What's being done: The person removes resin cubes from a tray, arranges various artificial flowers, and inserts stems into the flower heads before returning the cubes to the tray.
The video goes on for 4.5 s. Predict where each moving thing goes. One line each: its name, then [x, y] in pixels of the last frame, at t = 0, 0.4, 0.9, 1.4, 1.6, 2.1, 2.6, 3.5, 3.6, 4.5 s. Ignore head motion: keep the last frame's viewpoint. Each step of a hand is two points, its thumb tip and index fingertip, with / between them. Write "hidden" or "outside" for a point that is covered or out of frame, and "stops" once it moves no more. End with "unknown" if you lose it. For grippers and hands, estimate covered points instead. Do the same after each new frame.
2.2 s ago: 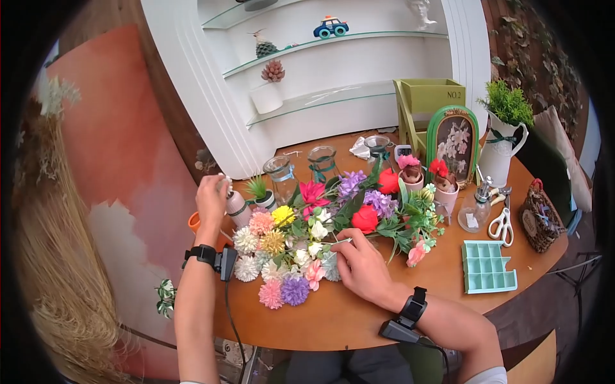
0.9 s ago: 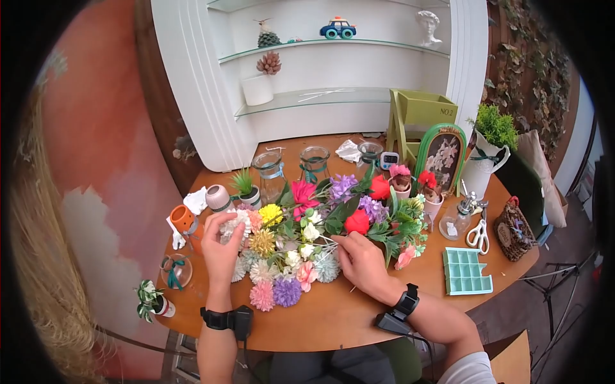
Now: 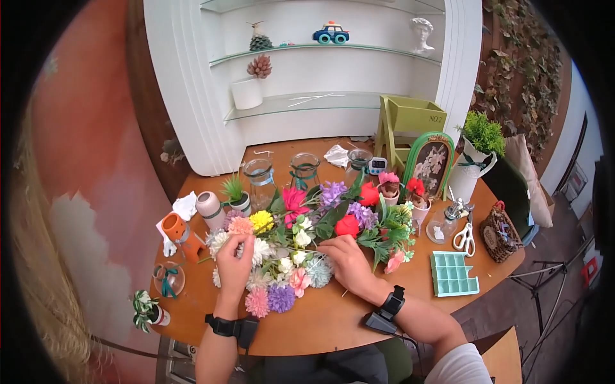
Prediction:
white pompom flower: [258, 251] [281, 256] [268, 245] [272, 251] stops
red rose with stem: [347, 227] [347, 227] [347, 227] [347, 227] [347, 227] [347, 227] [351, 200] [401, 224] [401, 230] [396, 216]
left hand: [254, 241]/[251, 237] [288, 270]/[289, 249] [273, 255]/[274, 238] [267, 251]/[268, 247] [246, 241]/[245, 231] [261, 243]/[258, 233] [255, 237]/[253, 231] [289, 263]/[285, 260] [288, 261]/[282, 259] [271, 247]/[265, 245]
right hand: [334, 259]/[321, 249] [315, 264]/[313, 251] [323, 260]/[319, 252] [321, 263]/[318, 255] [322, 265]/[319, 258] [321, 265]/[319, 259] [320, 265]/[317, 260] [337, 243]/[330, 237] [337, 243]/[330, 240] [350, 231]/[343, 228]

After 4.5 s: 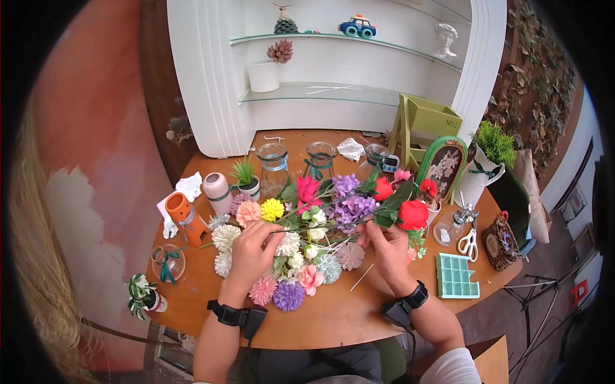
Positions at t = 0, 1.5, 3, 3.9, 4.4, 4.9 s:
red rose with stem: [413, 214] [439, 122] [420, 113] stops
red rose with stem: [382, 189] [382, 189] hidden [345, 146] [345, 139] [347, 145]
left hand: [284, 236]/[278, 234] [266, 225]/[261, 212] [267, 227]/[261, 217] [266, 226]/[268, 225] [274, 232]/[279, 222] [269, 228]/[271, 220]
right hand: [367, 225]/[360, 222] [422, 137]/[420, 134] [375, 177]/[368, 172] [326, 175]/[329, 174] [334, 164]/[328, 167] [317, 186]/[316, 188]

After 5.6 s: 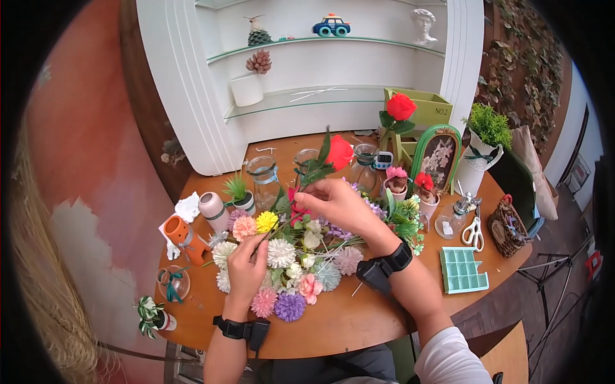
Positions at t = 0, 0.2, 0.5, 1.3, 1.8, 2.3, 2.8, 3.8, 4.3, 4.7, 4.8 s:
red rose with stem: [337, 152] [337, 154] [322, 143] [336, 148] [359, 132] [350, 179] [345, 145] [373, 131] [370, 127] [379, 134] [387, 128]
left hand: [265, 243]/[264, 235] [264, 243]/[264, 236] [261, 242]/[263, 238] [271, 247]/[268, 238] [266, 244]/[269, 239] [260, 240]/[261, 238] [247, 239]/[253, 239] [262, 241]/[260, 239] stops
right hand: [297, 198]/[300, 201] [296, 199]/[298, 201] [295, 203]/[297, 202] [296, 198]/[298, 202] [316, 173]/[315, 179] [345, 150]/[338, 154] [319, 175]/[318, 183] [345, 149]/[342, 163] [373, 139]/[373, 120] [383, 137]/[383, 122] [392, 136]/[394, 118]

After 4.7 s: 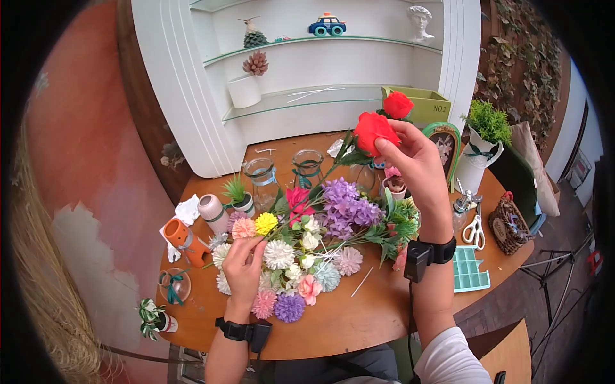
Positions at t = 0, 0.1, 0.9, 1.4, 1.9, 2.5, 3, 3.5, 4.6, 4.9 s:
red rose with stem: [376, 133] [384, 127] [439, 109] [403, 112] [389, 114] [337, 131] [322, 128] [314, 133] stops
magenta dahlia with stem: [298, 203] [298, 203] [298, 203] [298, 203] [298, 203] [298, 203] [298, 203] [295, 197] [293, 188] [293, 167]
left hand: [262, 245]/[260, 238] [262, 243]/[258, 235] [258, 242]/[256, 235] [259, 242]/[258, 235] [258, 242]/[257, 235] [267, 246]/[265, 244] [266, 246]/[265, 242] [266, 245]/[265, 242] [280, 254]/[278, 251] [272, 249]/[269, 247]
right hand: [378, 137]/[379, 121] [388, 135]/[389, 117] [433, 119]/[447, 102] [399, 126]/[415, 100] [386, 130]/[401, 101] [353, 152]/[355, 133] [339, 167]/[339, 130] [296, 218]/[295, 207] [302, 207]/[298, 201] [307, 198]/[299, 183]

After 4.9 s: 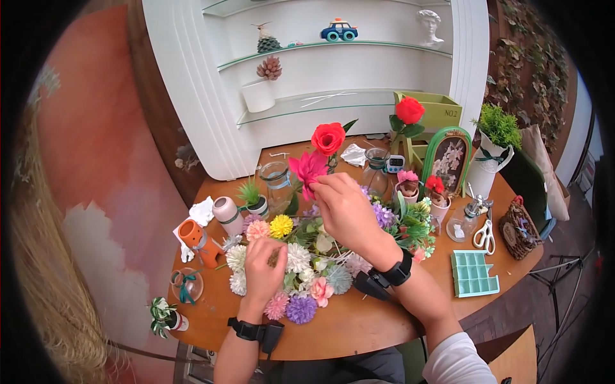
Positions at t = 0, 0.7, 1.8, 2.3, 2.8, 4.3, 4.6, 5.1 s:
magenta dahlia with stem: [308, 171] [204, 178] [268, 163] [297, 134] [275, 151] [246, 165] stops
light purple hydrangea: [352, 196] [352, 196] [352, 196] [352, 196] [352, 196] [338, 205] stops
left hand: [286, 251]/[283, 249] [229, 241]/[239, 243] [254, 244]/[252, 232] [247, 240]/[237, 229] unknown
right hand: [322, 202]/[314, 187] [294, 242]/[285, 224] [262, 179]/[265, 179] [287, 155]/[290, 143] [280, 166]/[278, 151] [328, 214]/[326, 197] [329, 216]/[330, 199] [337, 216]/[340, 202]

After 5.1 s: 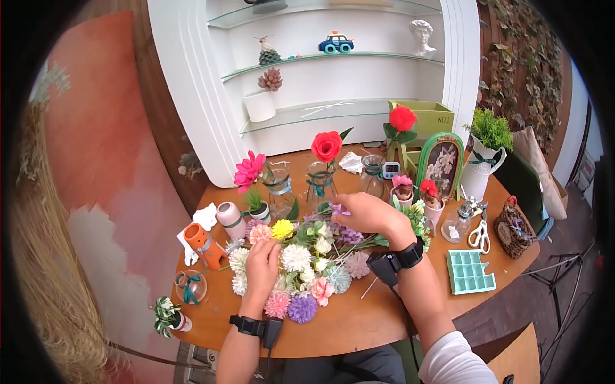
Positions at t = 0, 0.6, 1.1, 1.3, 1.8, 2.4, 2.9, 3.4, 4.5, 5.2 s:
light purple hydrangea: [339, 210] [365, 172] [365, 156] [423, 134] [419, 131] [347, 135] [350, 135] [351, 126] [359, 137] [359, 137]
purple hydrangea: [351, 234] [351, 234] [351, 234] [351, 234] [351, 234] [351, 234] [351, 234] [351, 234] [352, 211] [337, 218]
left hand: [279, 249]/[277, 245] [273, 245]/[274, 240] [287, 252]/[286, 241] [281, 248]/[274, 231] [278, 246]/[272, 232] [279, 246]/[273, 232] [279, 246]/[275, 235] [280, 247]/[276, 235] [282, 248]/[278, 237] [278, 247]/[278, 242]
right hand: [336, 218]/[338, 205] [320, 217]/[333, 216] [361, 164]/[359, 151] [412, 141]/[411, 128] [417, 140]/[426, 124] [395, 148]/[398, 130] [357, 170]/[347, 153] [368, 173]/[376, 149] [356, 206]/[355, 193] [342, 214]/[332, 187]

